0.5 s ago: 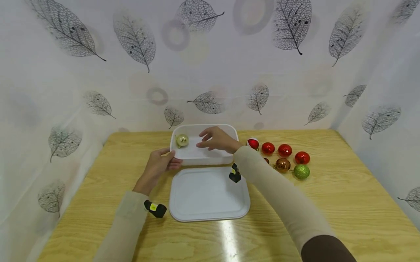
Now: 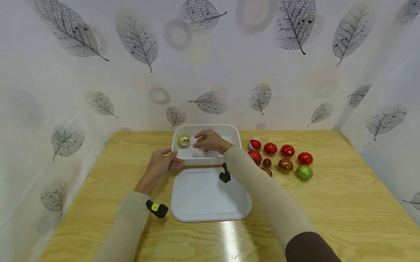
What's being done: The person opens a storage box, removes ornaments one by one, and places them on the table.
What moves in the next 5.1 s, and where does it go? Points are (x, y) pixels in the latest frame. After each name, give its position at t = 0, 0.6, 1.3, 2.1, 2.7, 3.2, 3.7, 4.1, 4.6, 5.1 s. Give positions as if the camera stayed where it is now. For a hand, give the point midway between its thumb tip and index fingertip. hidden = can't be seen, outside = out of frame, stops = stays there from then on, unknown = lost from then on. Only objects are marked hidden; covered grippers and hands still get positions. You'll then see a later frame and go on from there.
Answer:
shiny gold ball ornament: (184, 140) (184, 139) (182, 148) (188, 147) (200, 135) (215, 130) (238, 133) (257, 142) (281, 155) (287, 172)
right hand: (193, 142) (188, 141) (182, 147) (186, 146) (198, 136) (213, 130) (236, 134) (257, 141) (279, 154) (286, 170)

